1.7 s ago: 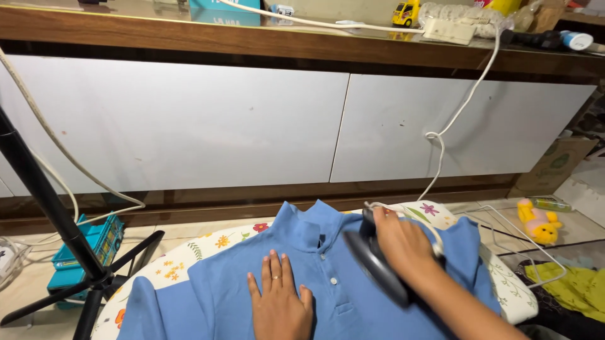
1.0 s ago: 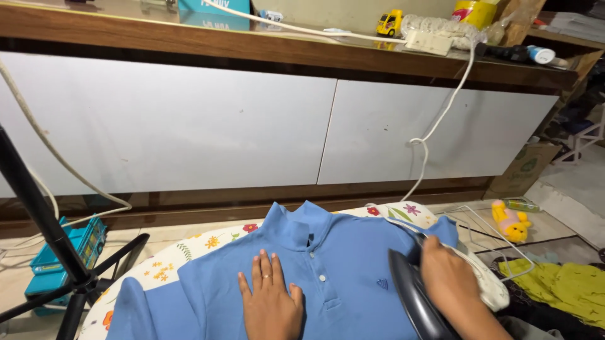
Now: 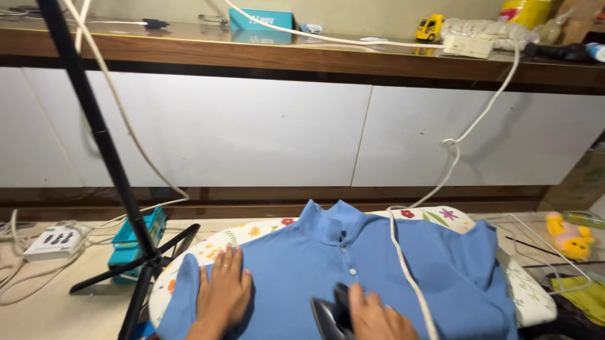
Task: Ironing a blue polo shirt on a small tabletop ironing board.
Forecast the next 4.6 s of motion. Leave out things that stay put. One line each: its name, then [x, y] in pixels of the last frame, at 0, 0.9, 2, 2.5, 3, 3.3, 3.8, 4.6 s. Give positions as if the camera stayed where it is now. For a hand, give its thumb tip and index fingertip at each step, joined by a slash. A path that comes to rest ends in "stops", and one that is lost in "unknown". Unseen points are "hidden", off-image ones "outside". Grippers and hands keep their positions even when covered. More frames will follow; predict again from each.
black clothes iron: [335, 316] [271, 285] [299, 266] [286, 270] [280, 294] outside outside [278, 301]
left hand: [246, 276]/[236, 248] [213, 254]/[204, 253] [214, 264]/[203, 263] [213, 264]/[201, 262] [210, 304]/[199, 285] [207, 312]/[194, 290] [187, 319]/[168, 301] [180, 335]/[176, 306]
right hand: [360, 309]/[359, 284] [275, 248]/[264, 217] [301, 232]/[290, 201] [287, 235]/[276, 206] [271, 248]/[261, 223] [299, 311]/[271, 285] [286, 325]/[277, 316] [279, 260]/[276, 250]

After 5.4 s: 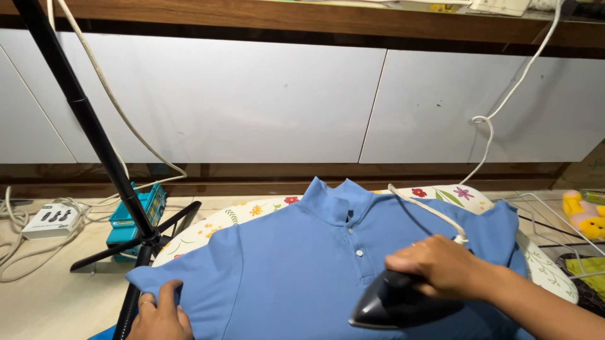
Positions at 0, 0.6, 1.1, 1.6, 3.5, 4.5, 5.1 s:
black clothes iron: [405, 300] [381, 254] [426, 229] [416, 233] [564, 246] [566, 241] [566, 241]
blue polo shirt: [340, 274] [340, 274] [340, 274] [340, 274] [340, 274] [346, 243] [351, 266]
left hand: [181, 312]/[177, 281] [295, 260]/[276, 231] [280, 264]/[260, 235] [278, 266]/[263, 236] [272, 281]/[262, 253] [227, 180]/[225, 182] [267, 187]/[261, 165]
right hand: [416, 279]/[393, 263] [389, 234]/[365, 213] [432, 195]/[428, 181] [426, 203]/[412, 188] [567, 219]/[578, 202] [472, 154]/[472, 152] [427, 174]/[423, 158]

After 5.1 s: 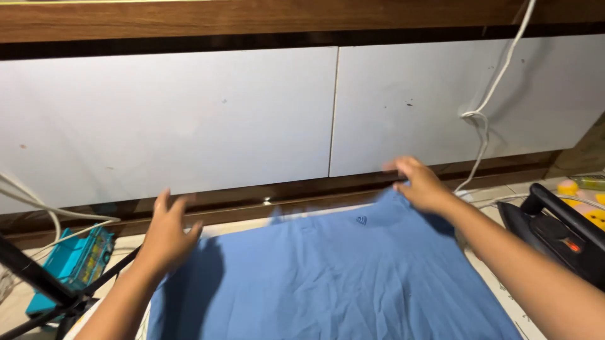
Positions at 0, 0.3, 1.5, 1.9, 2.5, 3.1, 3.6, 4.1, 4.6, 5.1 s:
black clothes iron: [558, 236] [558, 236] [558, 236] [558, 236] [558, 236] [558, 236] [558, 236] [558, 236] [558, 236] [557, 258]
left hand: [200, 223]/[189, 198] [153, 325]/[138, 316] unknown
right hand: [394, 187]/[387, 168] [468, 261]/[486, 275] outside outside outside outside outside outside outside [573, 224]/[565, 199]

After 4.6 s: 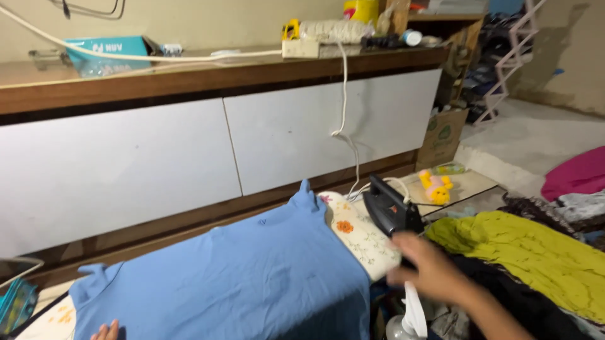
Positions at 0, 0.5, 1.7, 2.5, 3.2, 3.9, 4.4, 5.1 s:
black clothes iron: [392, 210] [393, 217] [191, 283] [122, 314] [156, 337] outside outside [230, 287]
left hand: [141, 336]/[120, 316] outside/[112, 323] outside outside outside outside outside outside
right hand: [395, 278]/[392, 245] [386, 190]/[382, 175] [179, 263]/[167, 252] [104, 285]/[86, 280] [143, 317]/[126, 309] [105, 320]/[94, 316] [148, 327]/[123, 329] [230, 268]/[211, 264]

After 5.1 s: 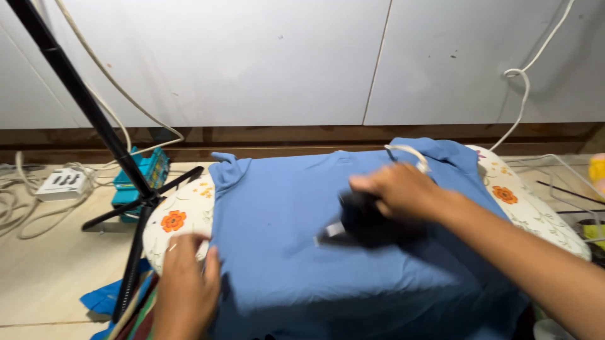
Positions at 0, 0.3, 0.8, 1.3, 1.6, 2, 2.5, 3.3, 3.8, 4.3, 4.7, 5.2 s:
black clothes iron: [371, 223] [429, 262] [457, 232] [476, 193] [478, 228] [494, 210] [488, 209] [365, 225] [355, 217] [294, 242] [343, 283] [362, 237]
left hand: [217, 253]/[208, 239] [237, 236]/[227, 204] [228, 239]/[214, 209] [352, 238]/[343, 202] [395, 231]/[382, 196] [397, 246]/[383, 211] [365, 244]/[352, 210] [243, 241]/[237, 212] [227, 240]/[220, 210] [197, 227]/[189, 198] [205, 229]/[191, 200] [207, 231]/[193, 201]
right hand: [380, 203]/[360, 192] [443, 234]/[424, 218] [474, 213]/[440, 185] [482, 160]/[475, 150] [496, 188]/[481, 178] [509, 178]/[488, 165] [492, 169]/[488, 165] [367, 204]/[358, 194] [355, 191]/[349, 182] [291, 206]/[286, 204] [356, 256]/[337, 246] [367, 206]/[351, 194]

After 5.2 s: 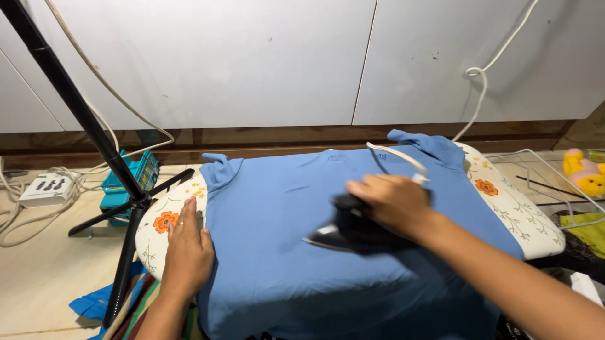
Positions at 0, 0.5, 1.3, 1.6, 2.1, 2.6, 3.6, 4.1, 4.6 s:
black clothes iron: [364, 229] [310, 227] [373, 260] [300, 213] [426, 196] [544, 204] [540, 190] stops
blue polo shirt: [345, 250] [345, 250] [345, 250] [345, 250] [345, 250] [345, 250] [351, 230] [352, 207] [352, 199]
left hand: [205, 229]/[189, 198] [200, 233]/[187, 203] [202, 236]/[192, 204] [197, 234]/[188, 203] [212, 232]/[188, 206] [267, 226]/[258, 194] [217, 227]/[199, 232] [189, 145]/[192, 151] [214, 152]/[200, 150]
right hand: [368, 198]/[353, 187] [317, 200]/[304, 189] [387, 228]/[371, 217] [301, 178]/[296, 172] [434, 158]/[434, 152] [564, 162]/[566, 160] [482, 200]/[491, 198] [493, 120]/[488, 127] [443, 127]/[452, 116]

